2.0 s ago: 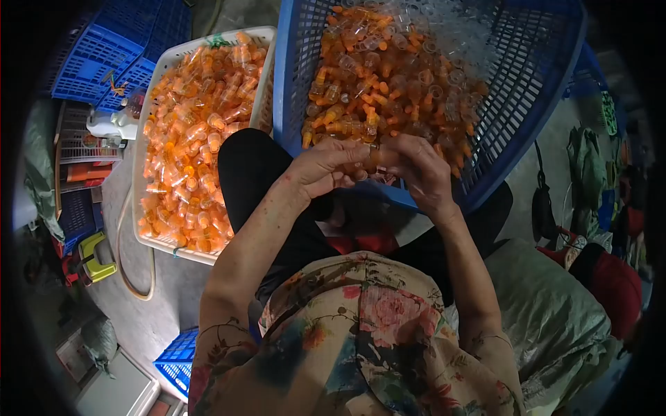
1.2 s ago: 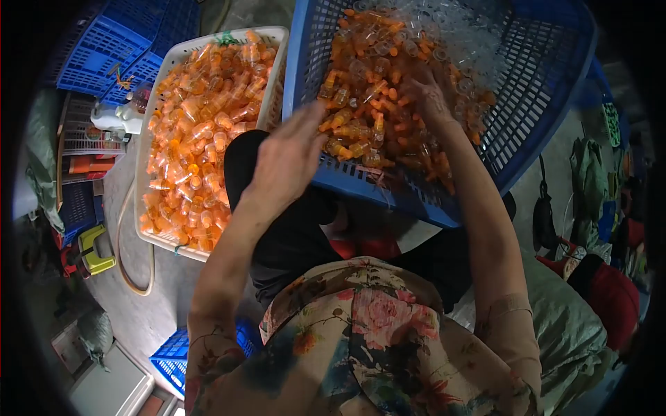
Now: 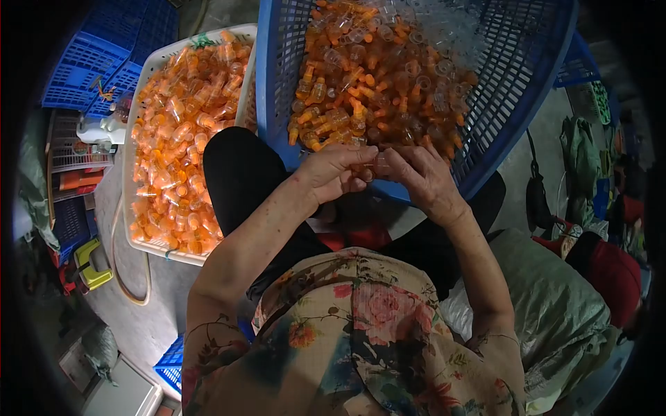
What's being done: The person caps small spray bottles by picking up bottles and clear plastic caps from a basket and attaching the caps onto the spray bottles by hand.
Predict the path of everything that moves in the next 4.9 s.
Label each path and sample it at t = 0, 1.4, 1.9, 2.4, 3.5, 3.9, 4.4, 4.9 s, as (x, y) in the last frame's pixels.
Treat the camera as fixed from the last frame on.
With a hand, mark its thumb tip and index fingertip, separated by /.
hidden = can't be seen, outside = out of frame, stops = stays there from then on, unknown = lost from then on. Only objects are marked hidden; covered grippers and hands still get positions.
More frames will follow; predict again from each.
orange spray bottle: hidden hidden (356, 140) (383, 163) hidden hidden hidden hidden
orange spray bottle: hidden hidden hidden hidden (383, 158) (382, 183) (352, 161) hidden
clear plastic cap: hidden hidden hidden hidden (408, 161) (399, 180) (367, 161) hidden
left hand: (370, 146)/(378, 155) (329, 129)/(334, 94) (361, 122)/(360, 124) (383, 171)/(389, 149) (378, 155)/(384, 148) (383, 161)/(387, 174) (337, 177)/(354, 150) (333, 142)/(351, 133)
right hand: (399, 173)/(389, 152) (439, 96)/(443, 80) (397, 166)/(399, 139) (397, 164)/(393, 160) (411, 170)/(412, 141) (416, 191)/(406, 167) (382, 159)/(372, 142) (415, 127)/(422, 116)

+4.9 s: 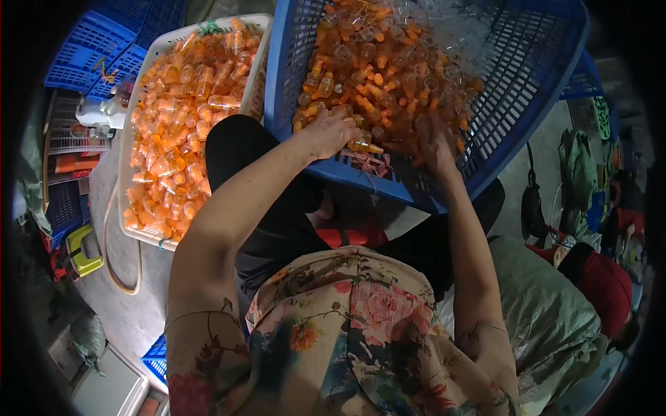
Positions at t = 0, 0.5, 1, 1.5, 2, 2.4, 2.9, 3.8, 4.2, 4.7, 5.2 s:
orange spray bottle: (352, 134) (372, 184) (384, 182) hidden hidden hidden hidden hidden hidden hidden hidden
orange spray bottle: (364, 147) (364, 147) (364, 147) (366, 144) (383, 135) (382, 168) hidden hidden hidden hidden hidden
clear plastic cap: hidden hidden hidden hidden (419, 142) (396, 170) hidden hidden hidden hidden hidden
orange spray bottle: hidden hidden hidden hidden hidden hidden hidden (324, 66) (353, 150) (371, 180) (404, 175)
clear plastic cap: hidden hidden hidden hidden hidden hidden hidden (347, 97) (412, 150) (396, 177) (433, 178)
left hand: (338, 138)/(357, 130) (377, 171)/(380, 182) (367, 191)/(393, 171) (355, 140)/(367, 124) (383, 137)/(383, 138) (381, 181)/(382, 183) (179, 178)/(160, 153) (324, 73)/(316, 53) (345, 146)/(349, 142) (375, 159)/(387, 168) (410, 170)/(420, 171)
right hand: (421, 128)/(427, 119) (409, 186)/(402, 164) (401, 174)/(379, 176) (443, 90)/(441, 73) (429, 151)/(428, 131) (389, 179)/(384, 155) (364, 166)/(369, 138) (347, 105)/(346, 81) (418, 158)/(415, 132) (407, 188)/(399, 162) (436, 206)/(435, 181)

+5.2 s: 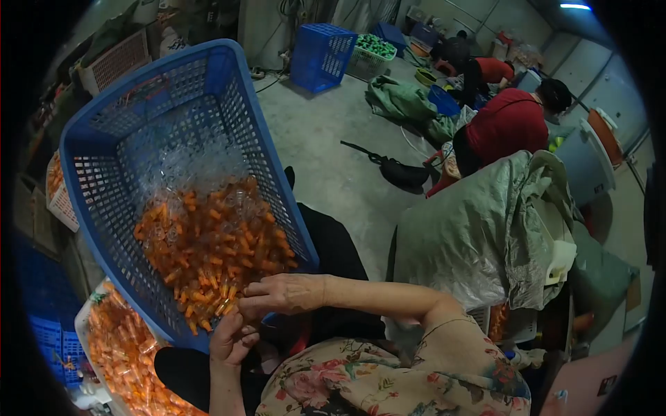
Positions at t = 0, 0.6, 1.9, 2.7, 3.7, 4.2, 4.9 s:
orange spray bottle: hidden hidden (183, 285) (178, 274) (175, 290) (187, 303) (185, 303)
left hand: (236, 310)/(246, 301) (235, 327)/(230, 315) (190, 282)/(178, 277) (179, 272)/(180, 268) (178, 286)/(179, 281) (191, 300)/(186, 294) (189, 302)/(187, 297)
right hand: (265, 313)/(244, 307) (244, 323)/(236, 307) (398, 363)/(396, 358) (506, 266)/(531, 249) (408, 344)/(417, 341) (379, 348)/(380, 353) (352, 263)/(361, 264)

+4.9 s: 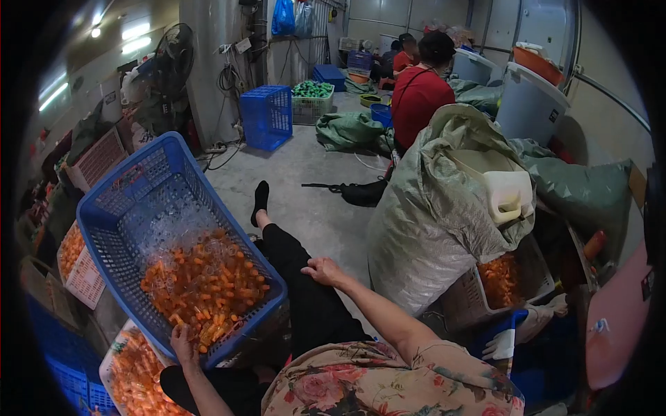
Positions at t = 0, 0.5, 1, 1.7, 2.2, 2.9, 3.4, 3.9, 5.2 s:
orange spray bottle: (181, 326) (175, 324) (156, 326) (160, 326) (169, 324) (212, 345) (224, 325) (248, 318) hidden
clear plastic cap: hidden hidden hidden hidden hidden (190, 290) (224, 309) (255, 311) hidden
left hand: (183, 323)/(182, 322) (178, 321)/(174, 319) (157, 327)/(155, 322) (161, 327)/(160, 320) (171, 323)/(170, 320) (208, 345)/(209, 343) (216, 323)/(226, 319) (250, 322)/(244, 307) (162, 352)/(148, 346)
right hand: (303, 268)/(314, 268) (301, 286)/(305, 281) (232, 316)/(227, 305) (195, 313)/(190, 297) (205, 272)/(199, 265) (190, 292)/(185, 286) (239, 313)/(223, 308) (257, 308)/(252, 304) (271, 303)/(270, 291)

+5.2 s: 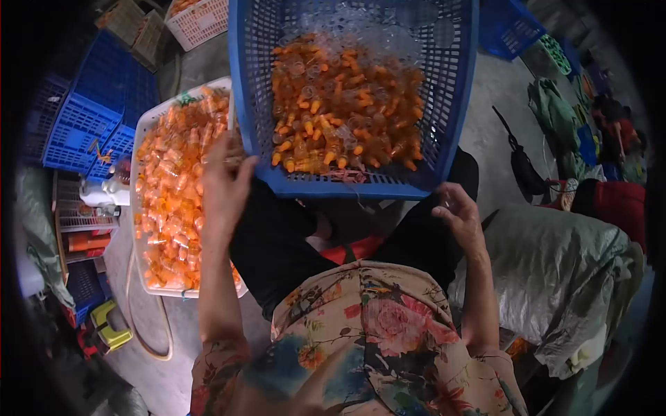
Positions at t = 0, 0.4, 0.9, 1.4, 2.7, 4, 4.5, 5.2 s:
orange spray bottle: hidden hidden (349, 190) (371, 175) hidden hidden hidden hidden
clear plastic cap: (442, 200) (427, 197) (366, 182) (383, 171) hidden hidden hidden hidden
orange spray bottle: hidden hidden hidden hidden hidden hidden (346, 168) (331, 175)
clear plastic cap: hidden hidden hidden hidden hidden (388, 156) (373, 163) (342, 170)
left hand: (246, 155)/(231, 135) (338, 135)/(328, 125) (350, 177)/(362, 181) (377, 184)/(373, 163) (336, 172)/(351, 169) (306, 164)/(309, 134) (334, 163)/(341, 164) (318, 182)/(322, 157)
right hand: (433, 211)/(442, 199) (420, 203)/(423, 186) (379, 188)/(368, 169) (387, 178)/(382, 171) (373, 173)/(362, 152) (387, 157)/(386, 148) (377, 174)/(363, 148) (351, 160)/(337, 165)

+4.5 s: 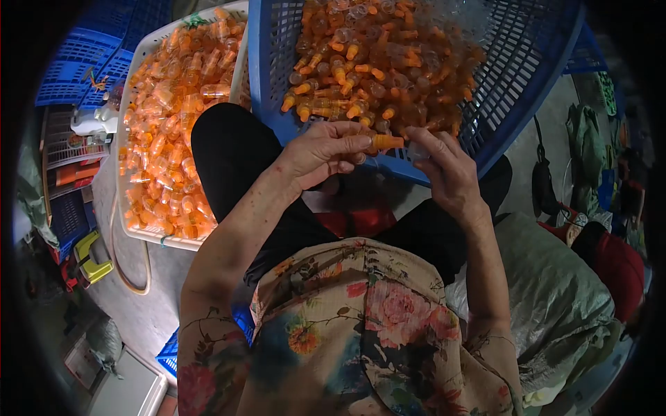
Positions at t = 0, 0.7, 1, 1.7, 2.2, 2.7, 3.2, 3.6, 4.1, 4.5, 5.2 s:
orange spray bottle: (379, 142) (360, 150) hidden hidden hidden hidden hidden hidden hidden hidden hidden
clear plastic cap: (417, 150) (376, 147) hidden hidden hidden hidden hidden hidden hidden hidden hidden
orange spray bottle: hidden hidden hidden (356, 120) (378, 166) hidden hidden hidden hidden hidden hidden
clear plastic cap: hidden hidden hidden (433, 149) (400, 162) hidden hidden hidden hidden hidden hidden
orange spray bottle: hidden hidden hidden hidden hidden hidden hidden (384, 147) (363, 128) hidden hidden
clear plastic cap: hidden hidden hidden hidden hidden hidden (438, 113) (409, 149) (378, 126) hidden hidden
orange spray bottle: hidden hidden hidden hidden hidden hidden hidden hidden hidden (326, 91) (379, 143)
clear plastic cap: hidden hidden hidden hidden hidden hidden hidden hidden hidden (393, 46) (399, 141)
left hand: (365, 133)/(374, 134) (340, 155)/(355, 125) (318, 109)/(311, 80) (359, 107)/(349, 100) (389, 152)/(396, 158) (220, 120)/(206, 74) (342, 77)/(353, 63) (391, 137)/(392, 138) (347, 145)/(372, 118) (321, 112)/(336, 93) (391, 134)/(392, 140)
right hand: (416, 162)/(412, 128) (391, 138)/(369, 136) (388, 83)/(399, 70) (430, 160)/(433, 137) (410, 171)/(409, 149) (419, 117)/(418, 81) (443, 116)/(441, 101) (421, 156)/(420, 134) (386, 117)/(379, 107) (392, 52)/(392, 38) (404, 146)/(406, 127)

